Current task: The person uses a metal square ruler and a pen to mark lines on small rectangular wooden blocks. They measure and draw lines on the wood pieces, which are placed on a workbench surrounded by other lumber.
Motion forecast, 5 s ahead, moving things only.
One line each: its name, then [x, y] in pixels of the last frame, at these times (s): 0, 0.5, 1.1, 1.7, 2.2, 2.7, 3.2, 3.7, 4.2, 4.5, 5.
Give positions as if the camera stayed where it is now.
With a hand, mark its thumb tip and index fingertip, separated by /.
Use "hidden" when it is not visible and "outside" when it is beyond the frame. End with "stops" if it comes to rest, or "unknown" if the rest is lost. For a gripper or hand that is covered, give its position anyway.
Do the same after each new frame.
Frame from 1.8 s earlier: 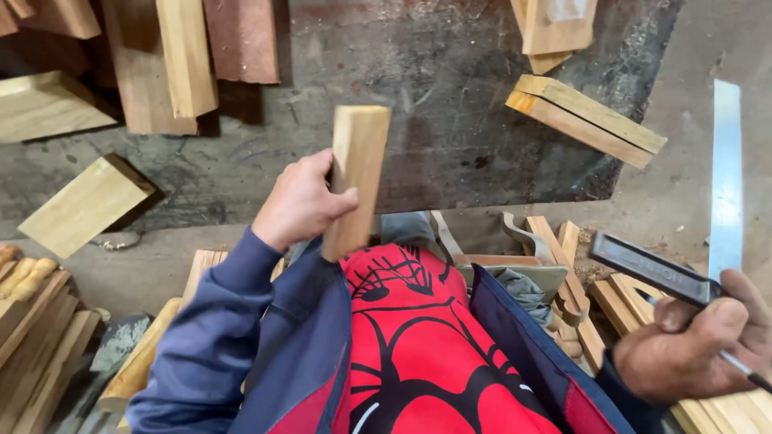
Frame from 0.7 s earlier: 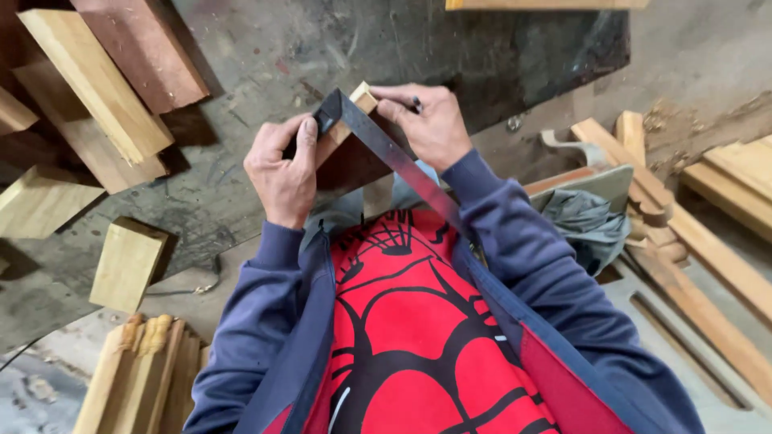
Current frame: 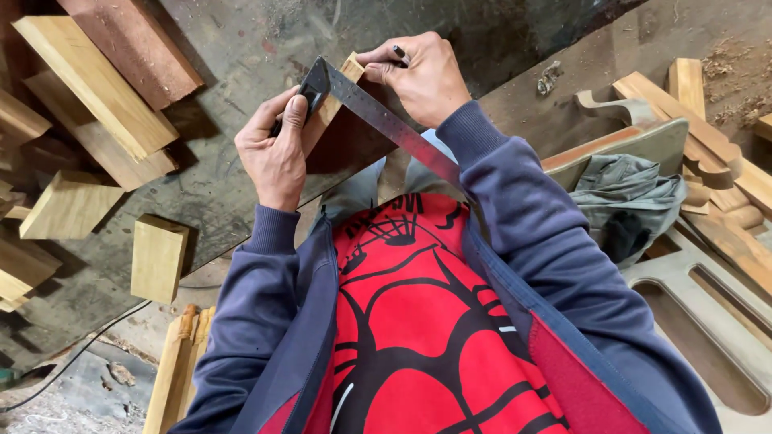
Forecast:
small pale wooden block: [324, 113] [324, 114] [326, 113] [326, 113] [325, 112] [326, 115] [317, 118] [310, 122] [309, 134] [331, 140] [315, 144]
metal try square: [368, 108] [367, 108] [366, 108] [367, 109] [366, 108] [368, 109] [362, 108] [361, 111] [319, 133] [290, 197] [336, 116]
pen with black tip: [399, 54] [399, 55] [400, 55] [400, 55] [399, 54] [402, 56] [407, 52] [411, 111] [421, 102] [426, 98] [433, 91]
left hand: [298, 99]/[300, 91] [299, 100]/[299, 91] [299, 101]/[300, 92] [300, 101]/[300, 92] [298, 101]/[301, 92] [304, 100]/[302, 93] [301, 103]/[298, 95] [301, 100]/[292, 89] [250, 133]/[251, 124] [220, 205]/[221, 198] [275, 110]/[275, 104]
right hand: [364, 69]/[356, 58] [364, 70]/[357, 59] [364, 70]/[357, 59] [363, 70]/[357, 58] [363, 71]/[357, 59] [362, 72]/[356, 61] [383, 25]/[384, 53] [383, 99]/[388, 108] [368, 76]/[334, 78] [396, 90]/[373, 96] [407, 100]/[402, 76]

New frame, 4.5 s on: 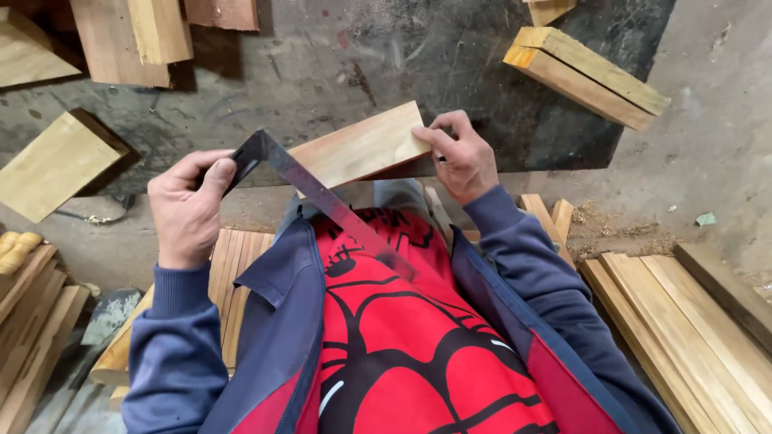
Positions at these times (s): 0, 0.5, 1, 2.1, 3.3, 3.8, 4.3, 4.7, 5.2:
small pale wooden block: [358, 147] [353, 147] [358, 144] [355, 128] [374, 121] stops
metal try square: [306, 182] [387, 136] [325, 106] [384, 110] [408, 113] stops
pen with black tip: [464, 162] [461, 157] [451, 152] [452, 148] stops
left hand: [231, 156]/[236, 150] [335, 100]/[338, 95] [268, 81]/[273, 73] [344, 92]/[346, 84] [370, 97]/[372, 88] stops
right hand: [434, 139]/[417, 134] [437, 150]/[443, 131] [422, 143]/[428, 132] [421, 143]/[427, 132] [421, 133]/[426, 125] stops

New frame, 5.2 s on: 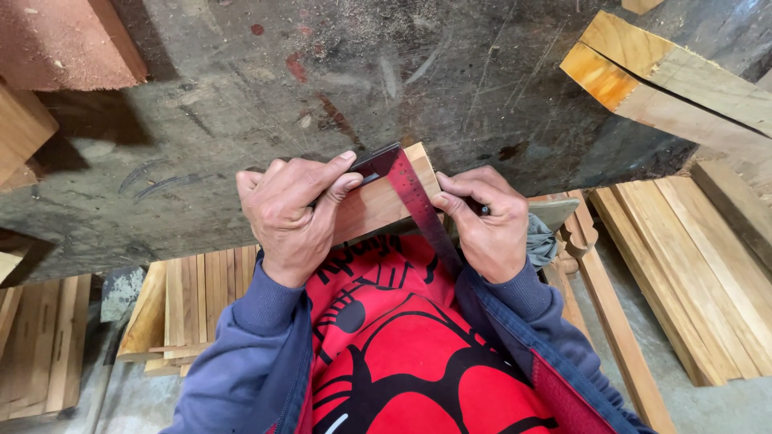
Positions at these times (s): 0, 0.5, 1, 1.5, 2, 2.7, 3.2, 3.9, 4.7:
small pale wooden block: [362, 206] [362, 207] [360, 209] [360, 211] [360, 211] [365, 210] [366, 207] [358, 261] [391, 269]
metal try square: [413, 192] [411, 191] [414, 201] [417, 205] [416, 201] [421, 205] [421, 205] [554, 344] [685, 383]
pen with black tip: [480, 209] [474, 210] [475, 215] [534, 236] [454, 219] [481, 261] [503, 258] [522, 392] [582, 396]
left hand: [352, 171]/[354, 159] [353, 171]/[355, 159] [395, 236]/[408, 197] [393, 225]/[406, 196] [394, 219]/[405, 193] [392, 219]/[411, 194] [393, 219]/[412, 195] [472, 381]/[505, 387] [360, 267]/[331, 190]
right hand: [434, 191]/[439, 180] [420, 196]/[437, 177] [420, 197]/[437, 183] [553, 195]/[516, 157] [433, 214]/[440, 203] [462, 248]/[463, 247] [488, 232]/[476, 226] [547, 375]/[506, 331] [623, 383]/[623, 365]

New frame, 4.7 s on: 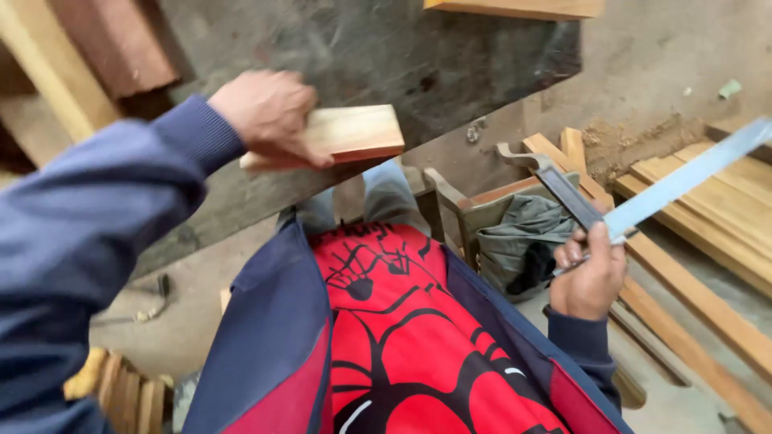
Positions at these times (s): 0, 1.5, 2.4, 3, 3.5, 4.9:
small pale wooden block: [332, 135] [338, 128] [334, 128] [313, 126] [298, 150] [299, 143]
metal try square: [651, 200] [322, 83] [323, 83] [303, 71] [297, 66] [303, 70]
pen with black tip: [577, 262] [388, 134] [389, 135] [432, 135] [360, 109] [410, 131]
left hand: [327, 171]/[295, 122] [367, 157]/[360, 121] [364, 151]/[358, 122] [361, 155]/[350, 121] [354, 157]/[344, 117] [353, 156]/[344, 117]
right hand: [601, 228]/[598, 216] [362, 130]/[358, 127] [361, 135]/[360, 132] [429, 114]/[411, 127] [339, 107]/[333, 93] [391, 128]/[394, 131]

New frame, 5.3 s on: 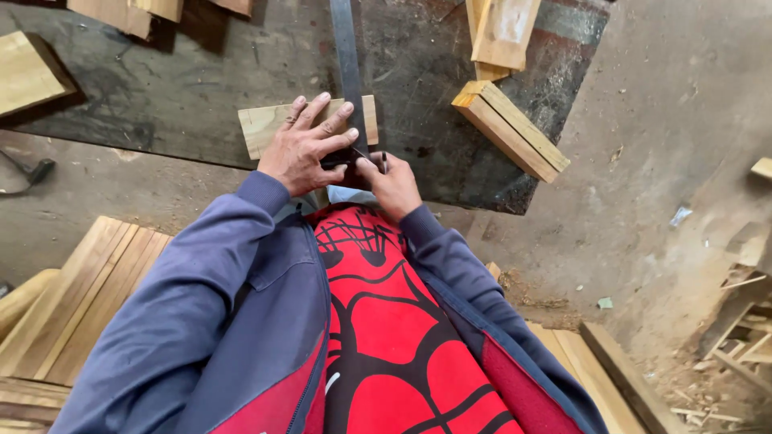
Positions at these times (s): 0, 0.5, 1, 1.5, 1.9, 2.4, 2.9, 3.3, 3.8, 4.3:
small pale wooden block: [306, 125] [300, 128] [286, 123] stops
metal try square: [351, 82] [505, 116] [450, 185] [452, 173] [437, 168] [453, 174] [447, 174] [448, 175] [446, 173] [344, 163]
pen with black tip: [384, 162] [533, 212] [523, 197] [524, 187] [519, 192] [399, 159] [392, 159] [390, 159] [390, 157] [379, 169]
left hand: [342, 166]/[355, 133] [275, 159]/[271, 99] [372, 160]/[387, 161] [363, 156]/[372, 152] [365, 155]/[375, 153] [369, 159]/[371, 168] [371, 163]/[372, 172] [370, 164]/[372, 172] [370, 159]/[371, 170] [286, 112]/[299, 120]
right hand: [362, 161]/[361, 158] [510, 196]/[515, 188] [503, 191]/[499, 178] [511, 175]/[516, 175] [518, 176]/[505, 185] [371, 147]/[377, 148] [371, 140]/[379, 156] [371, 140]/[380, 157] [373, 137]/[381, 154] [401, 203]/[398, 184]

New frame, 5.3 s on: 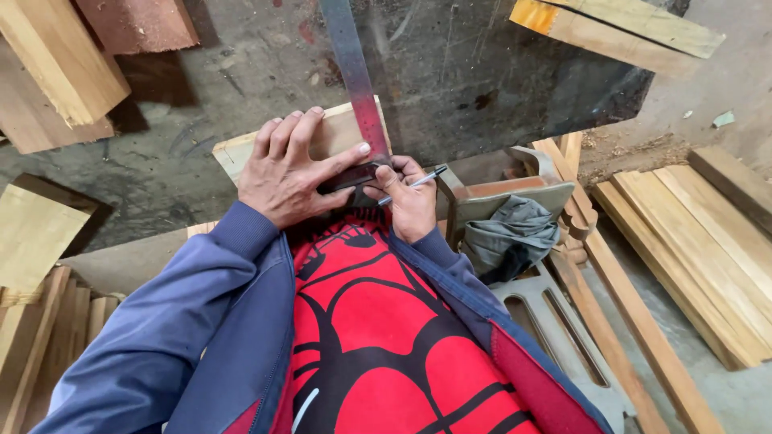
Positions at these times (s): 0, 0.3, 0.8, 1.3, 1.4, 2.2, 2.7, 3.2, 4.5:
small pale wooden block: [306, 147] [306, 146] [296, 151] [296, 154] [296, 150] [302, 165] [321, 149] hidden hidden
metal try square: [359, 94] [358, 94] [354, 90] [357, 90] [357, 87] [447, 47] stops
pen with black tip: [414, 184] [414, 184] [447, 166] [417, 216] [435, 199] [516, 112] [556, 181] [536, 235] outside
left hand: [351, 186]/[362, 149] [354, 184]/[363, 148] [346, 189]/[359, 151] [345, 188]/[359, 149] [346, 189]/[360, 150] [277, 236]/[184, 247] [297, 197]/[263, 131] unknown
right hand: [381, 164]/[381, 163] [381, 163]/[379, 162] [429, 140]/[420, 138] [400, 192]/[402, 195] [408, 178]/[409, 184] [484, 105]/[502, 70] [542, 174]/[545, 167] [531, 223]/[523, 223] outside

